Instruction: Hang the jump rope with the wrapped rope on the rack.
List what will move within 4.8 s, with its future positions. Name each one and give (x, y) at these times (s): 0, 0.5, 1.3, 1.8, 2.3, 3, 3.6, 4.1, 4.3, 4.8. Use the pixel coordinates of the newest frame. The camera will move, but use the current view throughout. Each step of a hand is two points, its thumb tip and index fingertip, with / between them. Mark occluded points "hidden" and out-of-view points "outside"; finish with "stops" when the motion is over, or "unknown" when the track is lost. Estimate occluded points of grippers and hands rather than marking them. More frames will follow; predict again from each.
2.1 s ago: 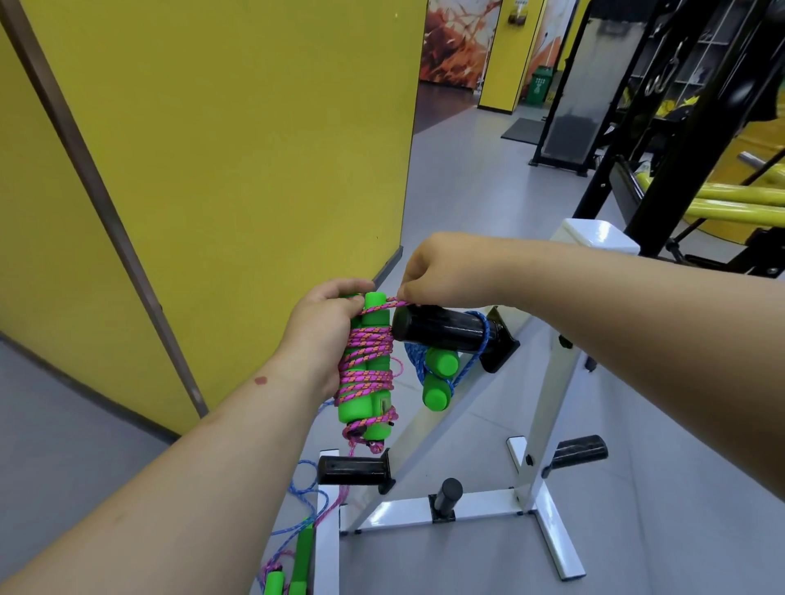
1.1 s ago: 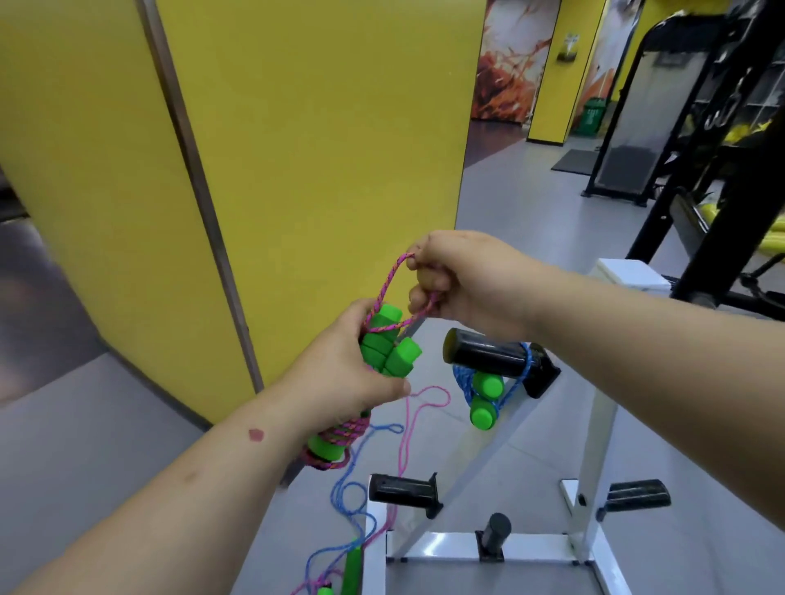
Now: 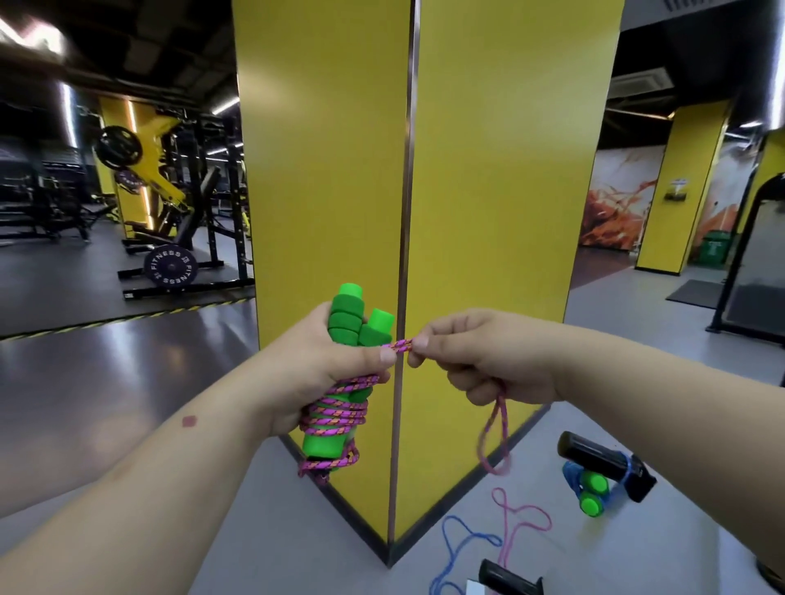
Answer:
pink jump rope with green handles: (341, 390) (362, 388) (410, 405) (415, 413) (441, 444) (451, 477) (378, 381) (406, 469) (408, 472) (446, 443)
left hand: (402, 366)/(379, 329) (417, 355)/(393, 322) (437, 346)/(413, 346) (442, 350)/(411, 357) (454, 413)/(461, 390) (494, 453)/(495, 431) (382, 344)/(416, 346) (446, 456)/(473, 438) (446, 444)/(440, 438) (467, 412)/(437, 396)
right hand: (412, 345)/(411, 367) (426, 288)/(420, 304) (445, 391)/(482, 408) (462, 395)/(489, 408) (460, 375)/(491, 386) (440, 341)/(454, 359) (471, 348)/(471, 389) (452, 388)/(456, 396) (437, 374)/(438, 387) (491, 373)/(468, 382)

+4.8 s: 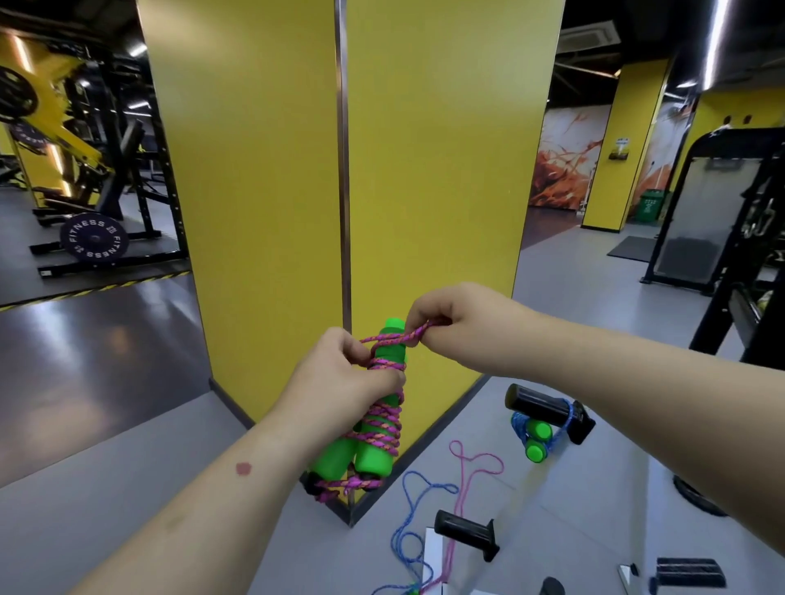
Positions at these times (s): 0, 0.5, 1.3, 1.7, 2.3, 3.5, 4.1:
pink jump rope with green handles: (381, 410) (398, 404) (382, 395) (394, 407) (438, 415) (500, 449) (503, 457)
left hand: (404, 374)/(371, 359) (422, 370)/(393, 343) (382, 354)/(386, 348) (397, 372)/(394, 353) (449, 362)/(457, 374) (492, 394)/(493, 404) (510, 403)/(516, 421)
right hand: (429, 330)/(404, 342) (448, 326)/(417, 347) (455, 369)/(438, 384) (475, 387)/(451, 399) (495, 380)/(497, 391) (539, 392)/(524, 386) (538, 396)/(534, 399)

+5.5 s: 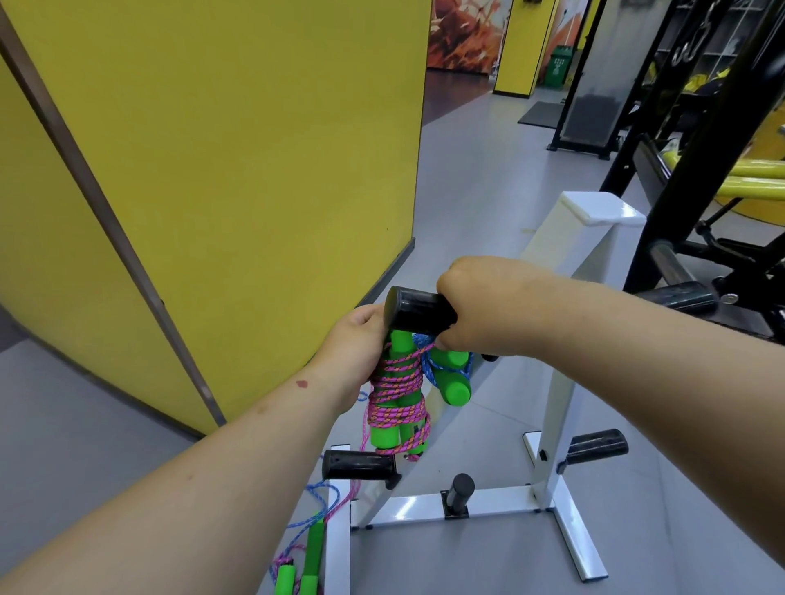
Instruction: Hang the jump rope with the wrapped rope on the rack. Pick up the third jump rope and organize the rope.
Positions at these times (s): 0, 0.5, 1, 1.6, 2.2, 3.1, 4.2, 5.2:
pink jump rope with green handles: (397, 388) (399, 391) (399, 396) (371, 416) stops
blue jump rope with green handles: (316, 503) (316, 503) (316, 503) (316, 503) (316, 503) outside outside outside
left hand: (400, 305)/(416, 318) (395, 310)/(416, 319) (383, 311)/(399, 313) (270, 340)/(285, 313) outside/(132, 558) outside outside outside
right hand: (436, 332)/(464, 313) (436, 332)/(457, 315) (430, 338)/(445, 315) (297, 377)/(291, 296) (234, 576)/(222, 513) outside outside (174, 499)/(170, 502)

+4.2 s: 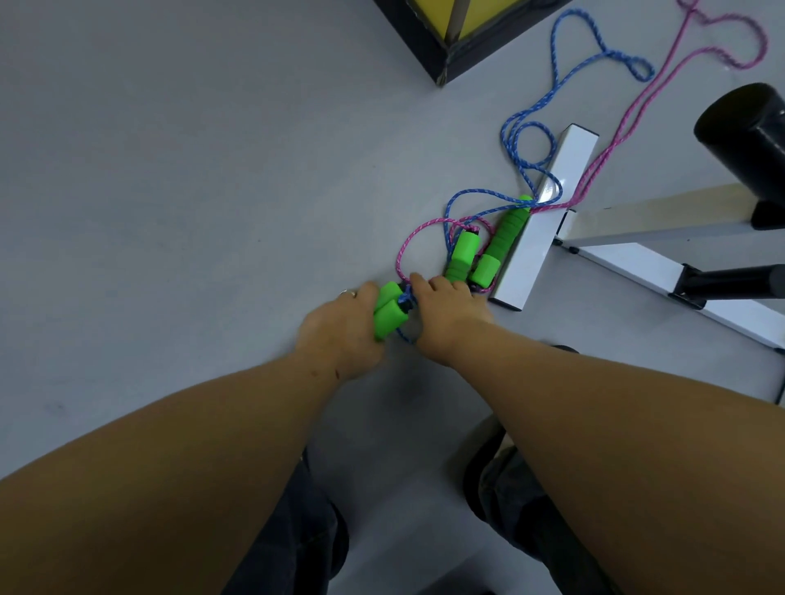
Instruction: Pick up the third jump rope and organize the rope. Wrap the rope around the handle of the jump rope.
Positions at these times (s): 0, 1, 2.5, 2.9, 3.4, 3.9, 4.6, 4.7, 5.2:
blue jump rope with green handles: (383, 317) (261, 244) hidden hidden hidden hidden hidden hidden hidden
left hand: (379, 337)/(371, 302) (286, 271)/(273, 232) unknown
right hand: (415, 333)/(417, 278) outside unknown

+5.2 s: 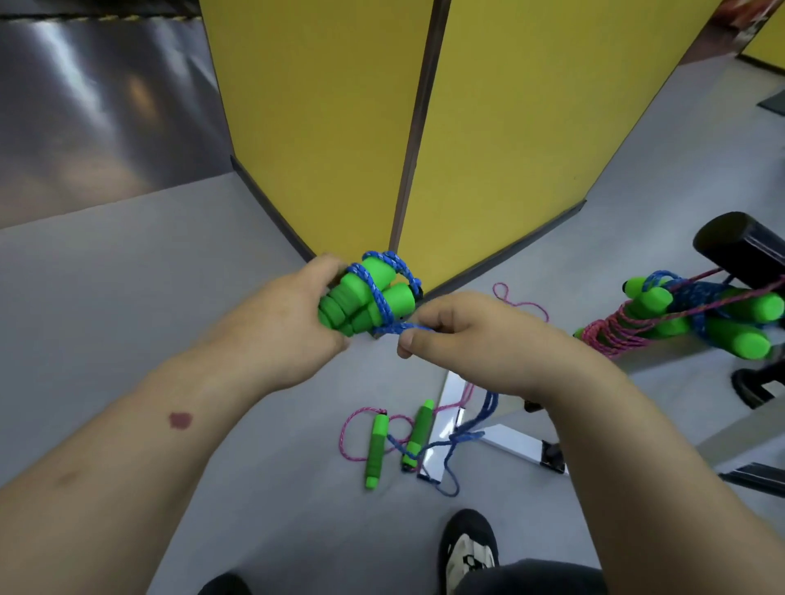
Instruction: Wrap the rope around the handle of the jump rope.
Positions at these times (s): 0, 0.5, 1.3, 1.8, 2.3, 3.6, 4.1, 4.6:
blue jump rope with green handles: (362, 301) (403, 323) (411, 348) (344, 240) (405, 379) (388, 245) (397, 363) (400, 318)
left hand: (351, 330)/(356, 280) (392, 367)/(407, 312) (383, 388)/(412, 330) (342, 273)/(319, 239) (374, 402)/(401, 341) (362, 253)/(348, 246) (386, 357)/(388, 330) (383, 311)/(382, 286)
right hand: (400, 335)/(411, 361) (434, 340)/(433, 337) (427, 323)/(434, 334) (389, 328)/(412, 351) (412, 320)/(416, 321) (393, 299)/(383, 334) (430, 266)/(431, 280) (459, 309)/(416, 270)

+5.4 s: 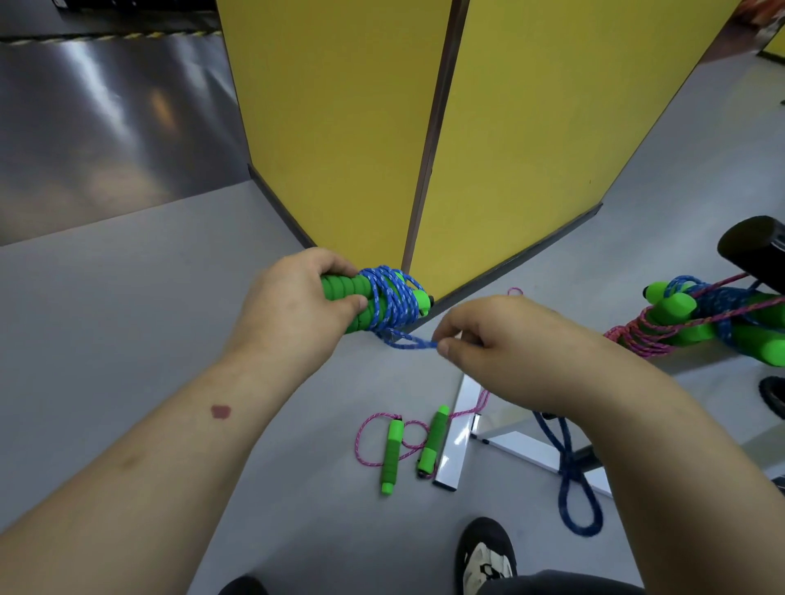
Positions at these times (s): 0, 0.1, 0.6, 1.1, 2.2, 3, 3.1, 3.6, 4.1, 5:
blue jump rope with green handles: (374, 301) (380, 302) (437, 349) (404, 258) (352, 233) (382, 231) (381, 229) (385, 250) (380, 264) (378, 268)
left hand: (362, 294)/(357, 275) (366, 294)/(361, 274) (415, 338)/(411, 303) (368, 259)/(365, 267) (377, 268)/(380, 262) (405, 290)/(389, 251) (413, 275)/(392, 246) (413, 294)/(398, 264) (402, 298)/(407, 293) (392, 305)/(393, 291)
right hand: (438, 333)/(434, 345) (418, 349)/(417, 363) (451, 289)/(450, 296) (417, 307)/(406, 337) (423, 317)/(426, 316) (437, 298)/(437, 290) (438, 303)/(433, 287) unknown

